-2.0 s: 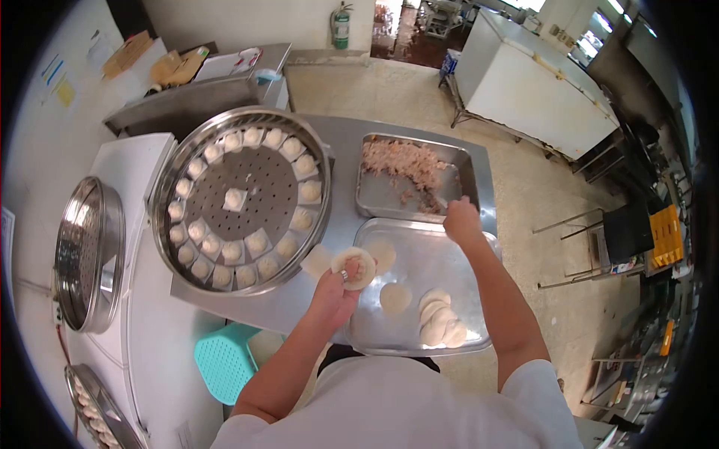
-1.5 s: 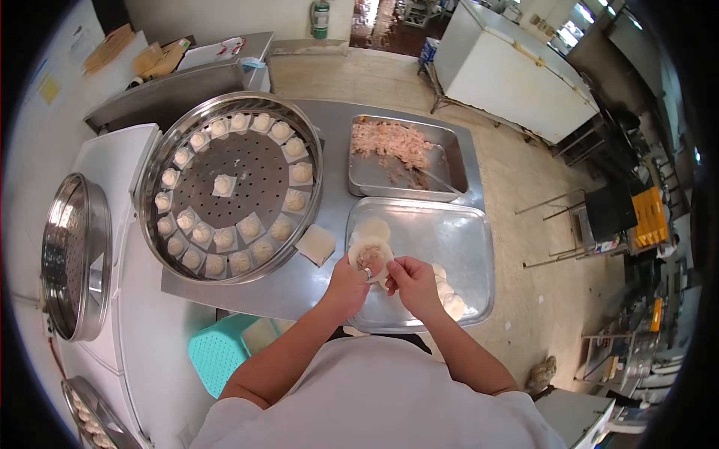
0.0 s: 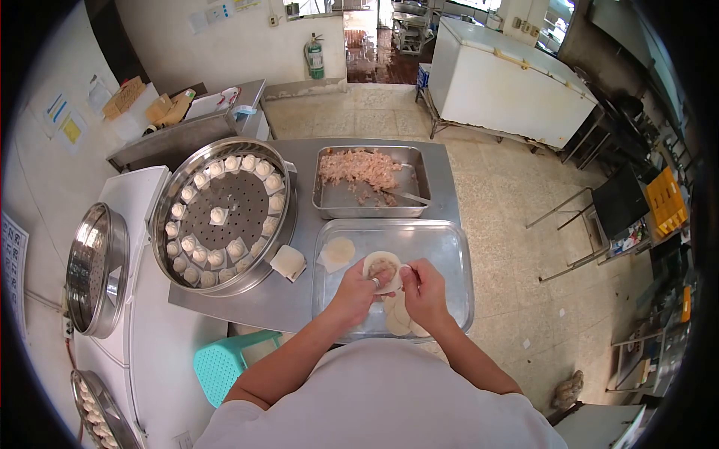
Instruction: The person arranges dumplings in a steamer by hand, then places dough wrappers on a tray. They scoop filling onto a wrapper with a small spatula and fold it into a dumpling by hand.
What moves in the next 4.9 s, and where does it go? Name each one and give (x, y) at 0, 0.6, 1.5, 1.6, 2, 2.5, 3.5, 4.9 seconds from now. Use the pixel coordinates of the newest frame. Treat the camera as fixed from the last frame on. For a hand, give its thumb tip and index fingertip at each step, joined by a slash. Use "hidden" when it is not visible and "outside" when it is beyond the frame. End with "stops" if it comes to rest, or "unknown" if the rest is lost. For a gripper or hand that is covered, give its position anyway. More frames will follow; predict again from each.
pleated dumpling: (382, 272) (375, 273) (366, 282) (366, 284) (368, 285) (367, 292) (370, 290) (366, 281)
left hand: (389, 271)/(390, 263) (378, 268)/(385, 268) (376, 280)/(380, 283) (376, 282)/(380, 285) (378, 287)/(380, 288) (372, 300)/(376, 301) (373, 289)/(379, 290) (354, 254)/(369, 272)
right hand: (403, 272)/(403, 268) (392, 272)/(394, 276) (380, 277)/(381, 278) (382, 280)/(383, 282) (380, 282)/(383, 282) (377, 289)/(380, 289) (378, 288)/(382, 291) (374, 282)/(376, 282)

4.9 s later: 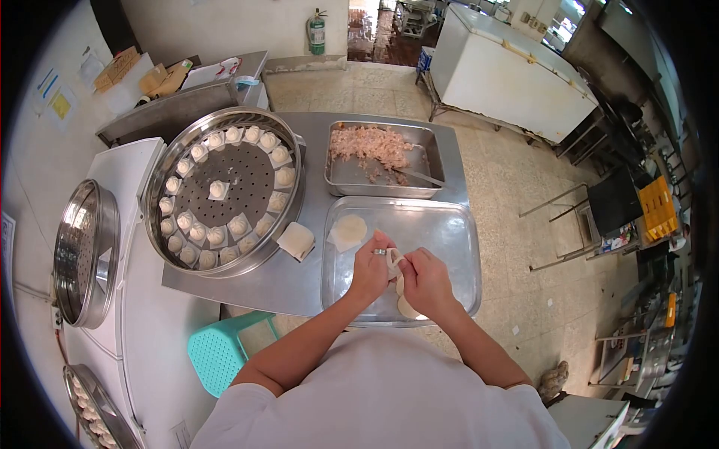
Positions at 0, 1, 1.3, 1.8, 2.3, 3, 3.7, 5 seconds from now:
pleated dumpling: (393, 263) (393, 258) (384, 263) (384, 266) (380, 264) (380, 265) (381, 270) (378, 274)
left hand: (381, 233)/(395, 253) (373, 227)/(398, 250) (359, 228)/(385, 249) (357, 225)/(388, 256) (354, 221)/(390, 256) (352, 222)/(388, 258) (352, 223)/(387, 261) (344, 233)/(383, 261)
right hand: (403, 263)/(404, 264) (403, 255)/(404, 256) (399, 263)/(397, 258) (401, 266)/(400, 261) (395, 265)/(395, 261) (396, 268)/(398, 264) (395, 275)/(393, 270) (390, 275)/(387, 267)

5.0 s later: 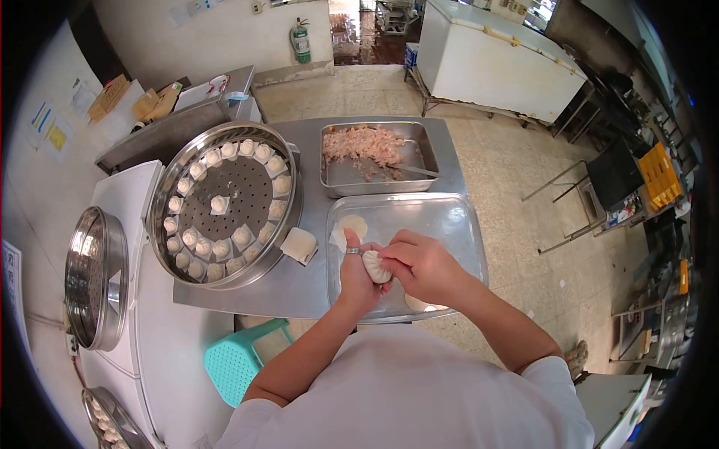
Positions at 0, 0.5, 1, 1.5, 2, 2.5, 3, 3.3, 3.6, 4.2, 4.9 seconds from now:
pleated dumpling: (376, 266) (378, 266) (379, 264) (375, 267) (365, 271) (360, 272) (360, 270) (372, 270) (375, 269) (372, 282) (384, 255)
left hand: (340, 230)/(380, 253) (339, 227)/(384, 254) (343, 230)/(387, 251) (336, 224)/(380, 246) (322, 235)/(360, 255) (319, 245)/(358, 259) (320, 243)/(357, 254) (343, 239)/(379, 256) (354, 247)/(379, 258) (337, 240)/(382, 252) (348, 244)/(399, 245)
right hand: (387, 265)/(383, 257) (395, 254)/(396, 250) (389, 262)/(393, 257) (384, 281)/(385, 247) (381, 279)/(382, 272) (374, 279)/(376, 274) (375, 272)/(380, 271) (384, 267)/(386, 267) (385, 269)/(385, 267) (378, 294)/(371, 267) (384, 264)/(380, 243)

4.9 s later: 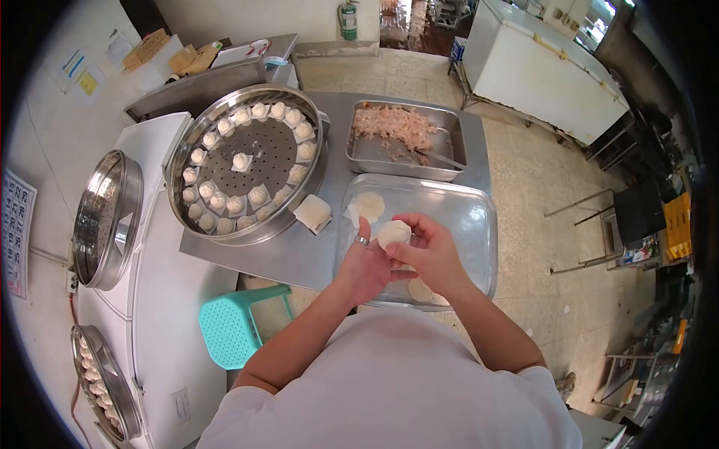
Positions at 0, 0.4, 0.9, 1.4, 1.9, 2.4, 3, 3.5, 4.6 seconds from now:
pleated dumpling: (393, 235) (408, 232) (441, 240) (434, 265) (437, 265) (439, 266) (456, 269) (445, 243) (409, 221)
white paper square: hidden hidden hidden (361, 217) (361, 217) (360, 211) (366, 204) (414, 224) (402, 222)
left hand: (359, 216)/(412, 228) (381, 237)/(408, 242) (341, 240)/(337, 232) (361, 217)/(351, 200) (349, 215)/(346, 199) (351, 212)/(348, 197) (365, 199)/(363, 185) (400, 236)/(405, 229) (391, 233)/(400, 215)
right hand: (391, 242)/(392, 221) (411, 230)/(403, 225) (442, 239)/(436, 233) (437, 260)/(431, 260) (441, 262)/(437, 260) (440, 262)/(436, 259) (456, 267)/(454, 258) (437, 246)/(446, 235) (409, 231)/(413, 213)

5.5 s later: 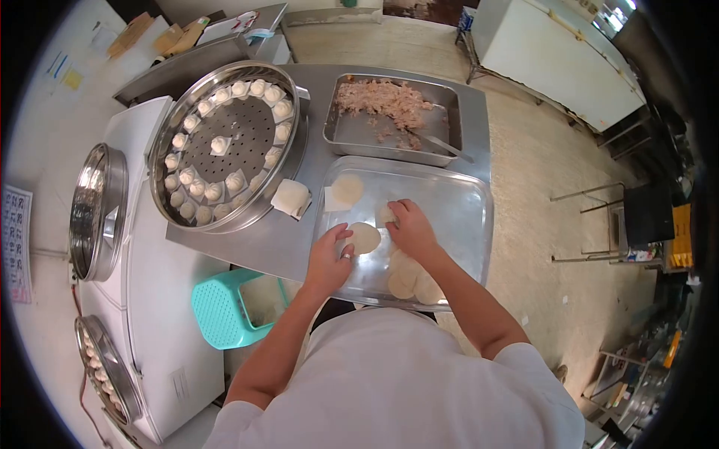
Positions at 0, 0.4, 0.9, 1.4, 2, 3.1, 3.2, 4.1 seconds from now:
pleated dumpling: (388, 214) (385, 212) (294, 162) (250, 162) stops
round dough wrapper: (363, 238) (363, 238) (363, 238) (363, 238) (363, 238) (363, 238) (363, 238) (378, 258)
white paper square: (383, 219) (344, 198) (287, 167) (247, 169) stops
left hand: (349, 247)/(344, 224) (314, 273)/(304, 254) (247, 249)/(242, 234) (175, 205)/(172, 194) (183, 202)/(179, 189) (338, 243)/(340, 230) (359, 248)/(360, 231) (365, 253)/(366, 249)
right hand: (388, 228)/(392, 202) (383, 223)/(385, 203) (276, 168)/(283, 152) (245, 168)/(239, 157) (245, 155)/(245, 141) (433, 247)/(437, 244) (431, 254)/(433, 249) (378, 258)/(377, 260)

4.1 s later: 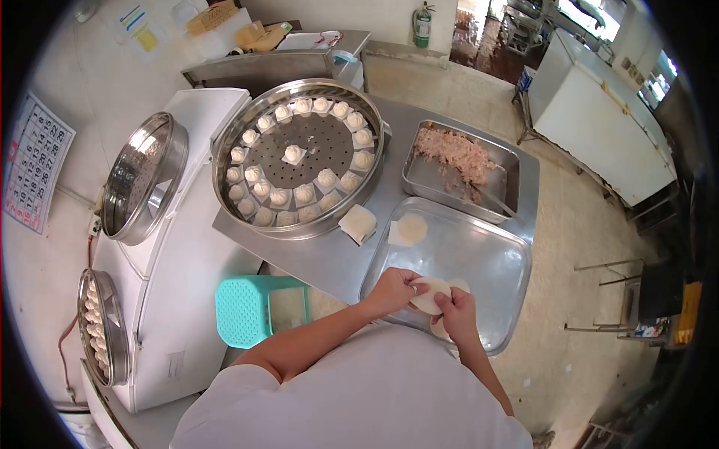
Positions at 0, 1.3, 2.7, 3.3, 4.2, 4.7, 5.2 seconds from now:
small metal spatula: (494, 200) (494, 200) (468, 151) (436, 167) (437, 188) (443, 210) (434, 199)
round dough wrapper: (429, 295) (412, 267) (404, 264) (396, 278) (390, 227) (414, 195) (417, 194)
scoop of meat filling: hidden hidden hidden (419, 161) (417, 175) (413, 186) (416, 183)
left hand: (427, 287)/(426, 285) (413, 261)/(416, 261) (409, 248)/(412, 254) (399, 266)/(401, 265) (381, 202)/(397, 206) (400, 174)/(413, 174) (411, 169)/(420, 171)
right hand: (436, 295)/(432, 296) (418, 277)/(424, 269) (489, 162)/(484, 158) (452, 173)/(450, 172) (457, 193)/(452, 191) (470, 237)/(464, 213) (464, 229)/(454, 210)

